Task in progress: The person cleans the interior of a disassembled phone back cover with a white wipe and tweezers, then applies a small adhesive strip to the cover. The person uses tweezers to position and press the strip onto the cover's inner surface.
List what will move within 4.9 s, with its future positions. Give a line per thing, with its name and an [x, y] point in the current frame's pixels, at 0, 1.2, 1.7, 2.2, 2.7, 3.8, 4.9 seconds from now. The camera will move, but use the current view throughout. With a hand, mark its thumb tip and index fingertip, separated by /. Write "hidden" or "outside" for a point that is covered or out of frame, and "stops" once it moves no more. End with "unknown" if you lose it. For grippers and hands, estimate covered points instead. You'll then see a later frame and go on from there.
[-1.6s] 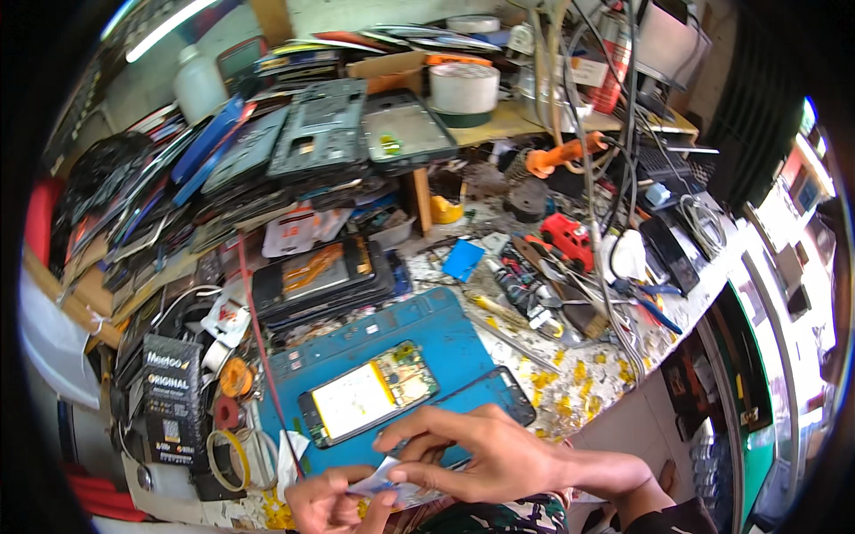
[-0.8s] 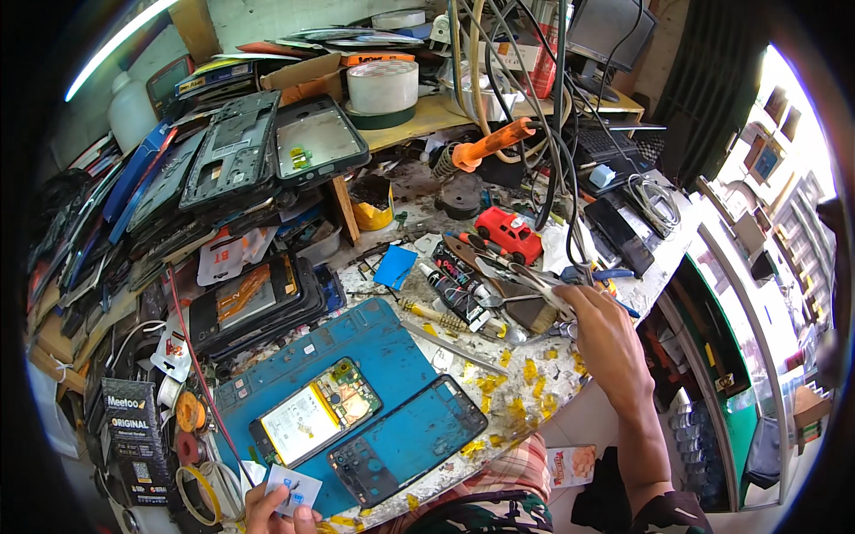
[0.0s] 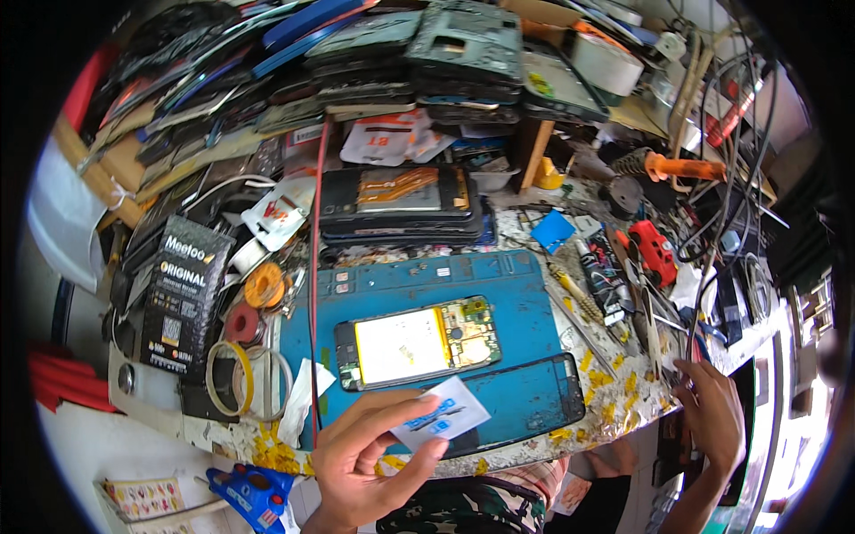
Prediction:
small white packet with blue print: [440, 415] [475, 448] [476, 449] [481, 442] [476, 445] [455, 429] [463, 441]
metal scissors: [661, 344] [528, 499] [529, 498] [537, 490] [531, 490] [651, 302] [639, 326]
left hand: [434, 445]/[419, 399] [491, 468]/[473, 436] [496, 469]/[480, 432] [499, 468]/[482, 421] [497, 469]/[477, 424] [445, 433]/[426, 391] [465, 441]/[457, 413]
right hand: [680, 395]/[683, 366] outside/[484, 484] outside/[487, 490] outside/[491, 505] [494, 533]/[494, 498] [674, 354]/[665, 326] [488, 451]/[493, 432]

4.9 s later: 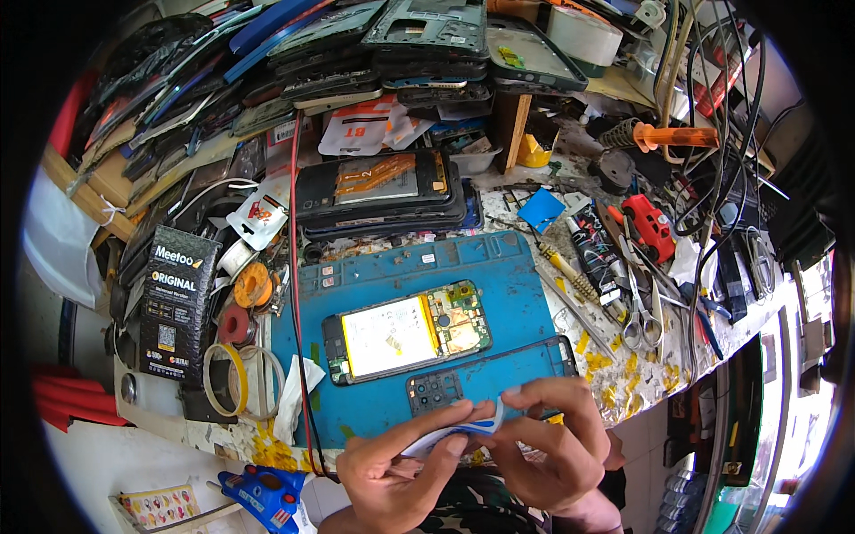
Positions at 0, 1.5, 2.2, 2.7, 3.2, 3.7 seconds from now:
small white packet with blue print: [454, 431] [382, 450] [270, 328] stops
small thin dark strip: hidden hidden [480, 438] [479, 454] [472, 466] [482, 386]
left hand: [455, 432]/[446, 403] [361, 454]/[376, 430] [455, 458]/[447, 426] [468, 467]/[466, 445] [462, 476]/[452, 451] [454, 474]/[450, 459]
right hand: [481, 441]/[481, 423] [516, 460]/[519, 448] [493, 447]/[500, 429] [496, 458]/[494, 438] [490, 464]/[487, 447] [513, 394]/[507, 386]

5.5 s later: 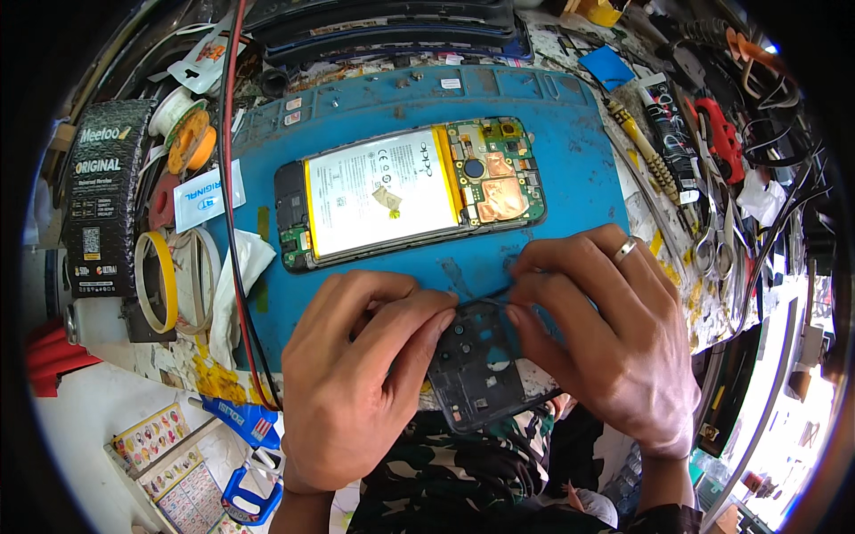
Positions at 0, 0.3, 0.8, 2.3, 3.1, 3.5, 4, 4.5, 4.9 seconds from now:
black phone back cover frame: [528, 347] [525, 339] [525, 336] [546, 313] [526, 346] [513, 386] [494, 379] [489, 382] [484, 377]
left hand: [436, 319]/[439, 297] [435, 313]/[437, 291] [439, 312]/[441, 292] [466, 294]/[454, 283] [458, 424]/[463, 401] [443, 427]/[427, 413] [468, 437]/[453, 393] [454, 385]/[440, 372] [438, 392]/[440, 380]
right hand: [529, 311]/[534, 294] [524, 304]/[530, 284] [525, 300]/[529, 286] [561, 387]/[577, 356] [533, 479]/[563, 432] [542, 357]/[526, 330] [525, 351]/[500, 323] [529, 358]/[500, 333] [520, 358]/[491, 334]

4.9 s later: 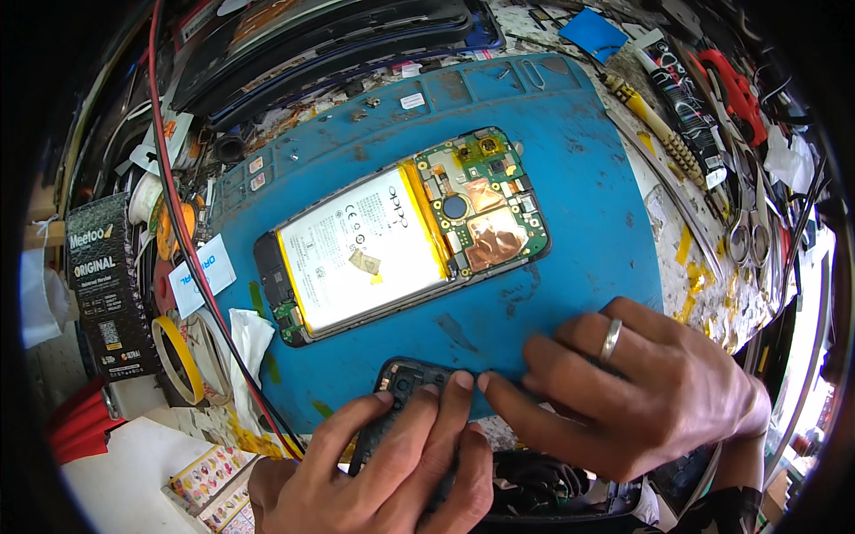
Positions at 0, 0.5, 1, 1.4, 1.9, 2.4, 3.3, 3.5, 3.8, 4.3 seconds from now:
black phone back cover frame: [497, 441] [504, 438] [461, 445] [447, 442] stops
metal tweezers: [672, 195] [672, 195] [668, 191] [710, 379] [554, 410] [597, 410] [614, 449] [632, 433] [603, 404] [576, 397]
left hand: [461, 443]/[458, 437] [473, 445]/[470, 442] [440, 457]/[448, 464] [430, 460]/[437, 468] [432, 461]/[441, 463] [432, 448]/[443, 456] [439, 442]/[437, 453] [436, 444]/[434, 457] [434, 439]/[450, 449] [433, 443]/[443, 457]
right hand: [545, 397]/[508, 384] [545, 391]/[515, 382] [706, 253]/[708, 211] [684, 426]/[702, 355] [493, 413]/[508, 378] [512, 412]/[547, 378] [589, 425]/[537, 377] [592, 411]/[577, 392] [546, 408]/[542, 366] [530, 512]/[524, 422]

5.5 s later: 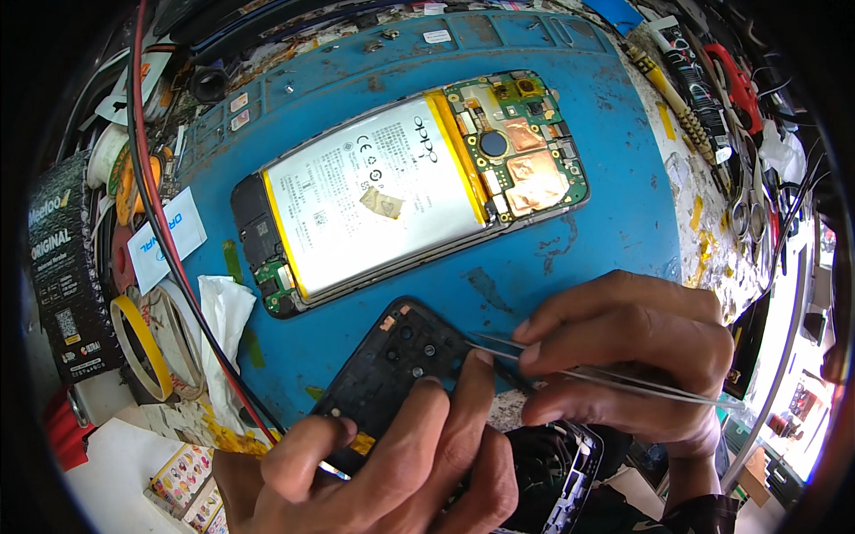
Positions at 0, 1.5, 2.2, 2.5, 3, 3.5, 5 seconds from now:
metal tweezers: [604, 375] [587, 393] stops
left hand: [459, 445]/[479, 430] [456, 447]/[467, 444] [468, 455]/[471, 443] [473, 452]/[479, 443] [466, 460]/[473, 443] [469, 449]/[467, 443] [477, 448]/[481, 439]
right hand: [520, 393]/[542, 357] [501, 391]/[535, 374] [500, 390]/[540, 372] [501, 394]/[537, 372] [496, 396]/[528, 368] [495, 391]/[534, 368] [501, 388]/[542, 373]

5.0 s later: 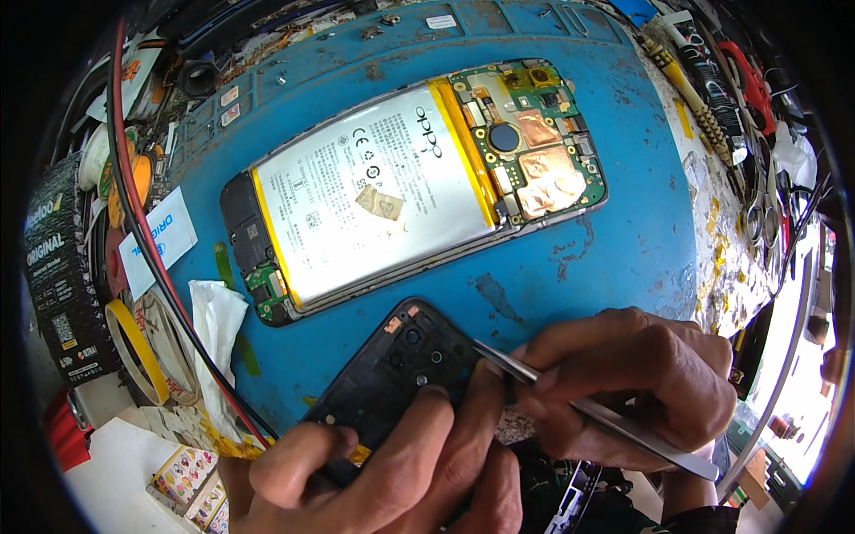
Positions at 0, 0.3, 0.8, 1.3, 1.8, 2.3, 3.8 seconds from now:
metal tweezers: [596, 410] [591, 411] [596, 410] [631, 438] [631, 432] [629, 435] [625, 443]
left hand: [482, 461]/[486, 452] [475, 465]/[472, 461] [472, 454]/[486, 449] [458, 438]/[473, 404] [457, 439]/[478, 396] [448, 441]/[482, 404] [435, 442]/[468, 409]
right hand: [507, 399]/[552, 386] [505, 396]/[547, 383] [508, 400]/[554, 383] [553, 441]/[603, 413] [551, 433]/[600, 413] [551, 437]/[592, 422] [550, 444]/[582, 429]

